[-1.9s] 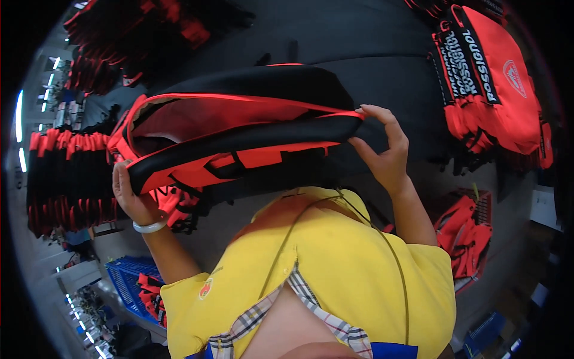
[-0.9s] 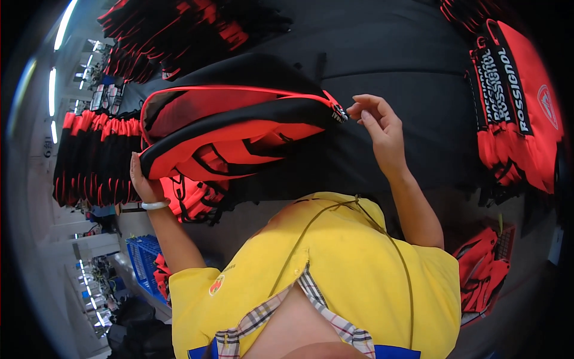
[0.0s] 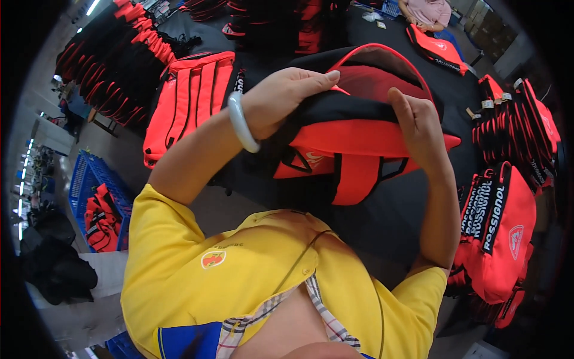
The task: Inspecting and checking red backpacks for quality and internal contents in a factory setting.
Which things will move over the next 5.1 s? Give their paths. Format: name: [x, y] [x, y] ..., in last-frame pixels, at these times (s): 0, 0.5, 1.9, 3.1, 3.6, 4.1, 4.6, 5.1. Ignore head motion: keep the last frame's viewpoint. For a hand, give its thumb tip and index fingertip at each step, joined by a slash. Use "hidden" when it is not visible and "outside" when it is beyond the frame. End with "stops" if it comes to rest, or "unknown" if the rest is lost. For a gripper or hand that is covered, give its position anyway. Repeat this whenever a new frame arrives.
red and black backpack: [354, 130] [367, 125] [305, 129] [321, 144] [313, 147] [312, 135] [321, 142] [315, 150]
left hand: [333, 75]/[345, 99] [336, 79]/[346, 83] [219, 50]/[230, 59] [230, 60]/[236, 67] [224, 67]/[228, 79] [257, 87]/[249, 56] [277, 77]/[277, 82] [287, 99]/[278, 95]
right hand: [389, 91]/[403, 117] [414, 60]/[419, 90] [405, 121]/[386, 115] [414, 128]/[409, 122] [397, 135]/[391, 136] [415, 128]/[409, 133] [402, 123]/[412, 102] [409, 117]/[411, 114]

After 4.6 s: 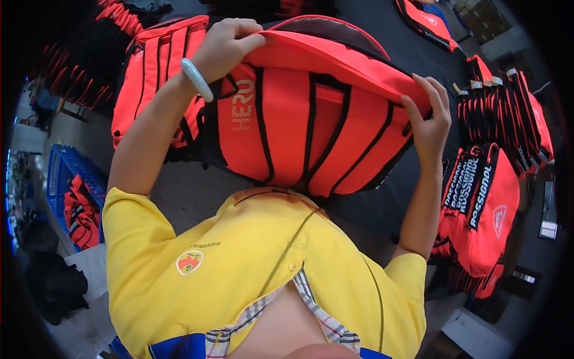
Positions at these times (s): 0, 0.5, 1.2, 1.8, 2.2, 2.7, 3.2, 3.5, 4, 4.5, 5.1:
red and black backpack: [314, 112] [306, 121] [323, 137] [325, 137] [334, 141] [328, 130] [362, 132] [360, 125] [368, 155] [317, 172] [306, 173]
left hand: [264, 38]/[262, 43] [275, 63]/[263, 58] [306, 98]/[310, 107] [298, 88]/[303, 94] [298, 82]/[304, 90] [287, 84]/[285, 77] [338, 114]/[367, 74] [321, 25]/[360, 5] [262, 84]/[346, 51] [247, 111]/[266, 96] [254, 119]/[266, 109]
right hand: [404, 97]/[417, 77] [409, 91]/[412, 88] [288, 140]/[300, 126] [381, 215]/[380, 220] [416, 173]/[407, 173] [353, 152]/[398, 133] [397, 157]/[439, 153] [419, 155]/[450, 125] [448, 249]/[477, 212] [396, 110]/[374, 111] [396, 100]/[392, 95]

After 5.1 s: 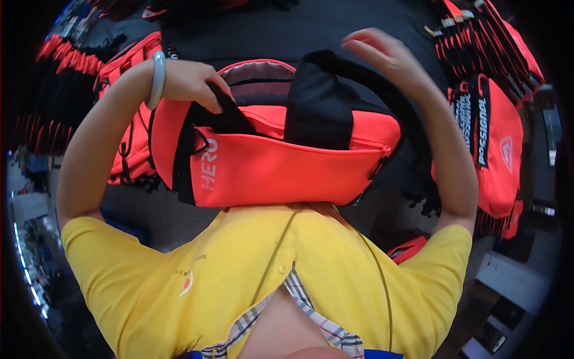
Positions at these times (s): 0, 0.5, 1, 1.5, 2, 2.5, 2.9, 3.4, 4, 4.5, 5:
red and black backpack: [283, 148] [243, 136] [243, 146] [250, 144] [259, 140] [283, 137] [318, 150] [318, 156] [315, 154] [313, 145] [295, 140]
left hand: [215, 111]/[228, 98] [206, 95]/[210, 87] [216, 101]/[226, 95] [206, 98]/[210, 82] [221, 89]/[215, 91] [262, 153]/[263, 136] [299, 214]/[323, 202] [303, 217]/[329, 206] [303, 219]/[326, 209] [305, 210]/[327, 198] [222, 84]/[234, 74]
right hand: [354, 46]/[351, 44] [252, 162]/[241, 147] [277, 174]/[262, 162] [273, 177]/[256, 164] [284, 180]/[267, 172] [293, 200]/[286, 187] [351, 207]/[370, 195] [391, 198]/[395, 186] [380, 195]/[384, 196] [404, 122]/[406, 115] [344, 36]/[366, 44]

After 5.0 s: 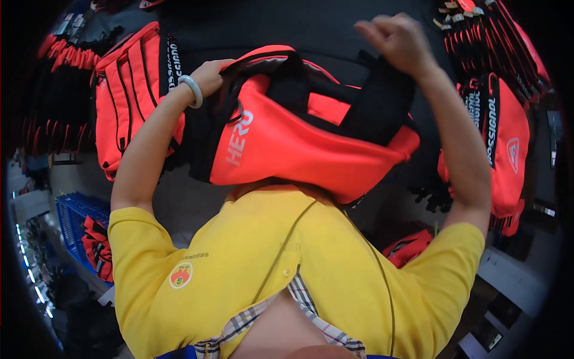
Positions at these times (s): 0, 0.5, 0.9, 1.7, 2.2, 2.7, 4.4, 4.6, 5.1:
red and black backpack: [305, 135] [314, 100] [313, 99] [308, 82] [309, 93] [299, 90] [289, 96] [289, 100] [298, 89]
left hand: [227, 74]/[239, 64] [253, 117]/[253, 59] [244, 165]/[241, 159] [264, 124]/[266, 100] [251, 105]/[254, 89] [251, 100]/[255, 95] [204, 190]/[195, 182] [197, 189]/[200, 194] [284, 167]/[288, 129]
right hand: [361, 28]/[382, 37] [393, 111]/[397, 127] [352, 164]/[359, 160] [343, 137]/[356, 125] [375, 130]/[356, 125] [368, 130]/[349, 125] [357, 200]/[364, 195] [361, 189]/[349, 196] [345, 182]/[338, 148]

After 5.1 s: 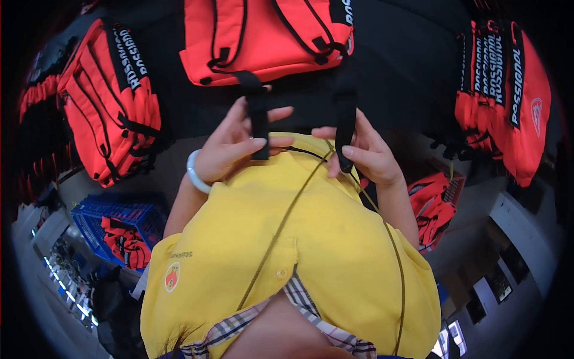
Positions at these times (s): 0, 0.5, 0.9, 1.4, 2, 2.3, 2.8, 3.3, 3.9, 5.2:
red and black backpack: [267, 36] [254, 31] [255, 38] [271, 28] [268, 28] [263, 18] [267, 16] [263, 38] outside [336, 15]
left hand: [265, 142]/[265, 89] [262, 132]/[267, 83] [252, 117]/[261, 82] [168, 170]/[170, 149] [230, 94]/[227, 85] [194, 83]/[199, 84] [213, 76]/[216, 84] [191, 112]/[173, 107] [270, 105]/[276, 96] [251, 35]/[266, 31]
right hand: [347, 149]/[335, 103] [315, 121]/[305, 82] [314, 109]/[303, 74] [443, 131]/[443, 117] [328, 52]/[325, 68] [331, 53]/[319, 69] [334, 57]/[331, 71] [384, 75]/[379, 79] [269, 10]/outside [464, 34]/[480, 43]

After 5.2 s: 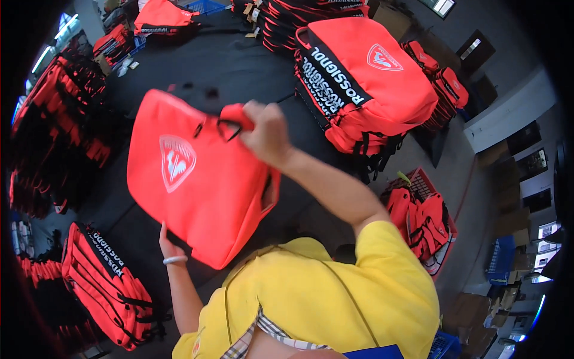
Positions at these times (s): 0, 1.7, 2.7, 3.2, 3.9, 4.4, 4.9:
red and black backpack: [199, 175] [392, 84] [412, 74] [377, 77] [376, 67] [377, 70] [359, 57]
left hand: [164, 221]/[172, 213] [366, 74]/[358, 73] [376, 24]/[374, 25] [341, 80]/[308, 76] [358, 80]/[330, 72] [253, 227]/[254, 226] [137, 266]/[127, 261]
right hand: [235, 125]/[246, 116] [449, 103]/[443, 104] [403, 111]/[404, 102] [441, 117]/[442, 114] [431, 92]/[434, 92] [425, 126]/[420, 122] [390, 132]/[400, 129]

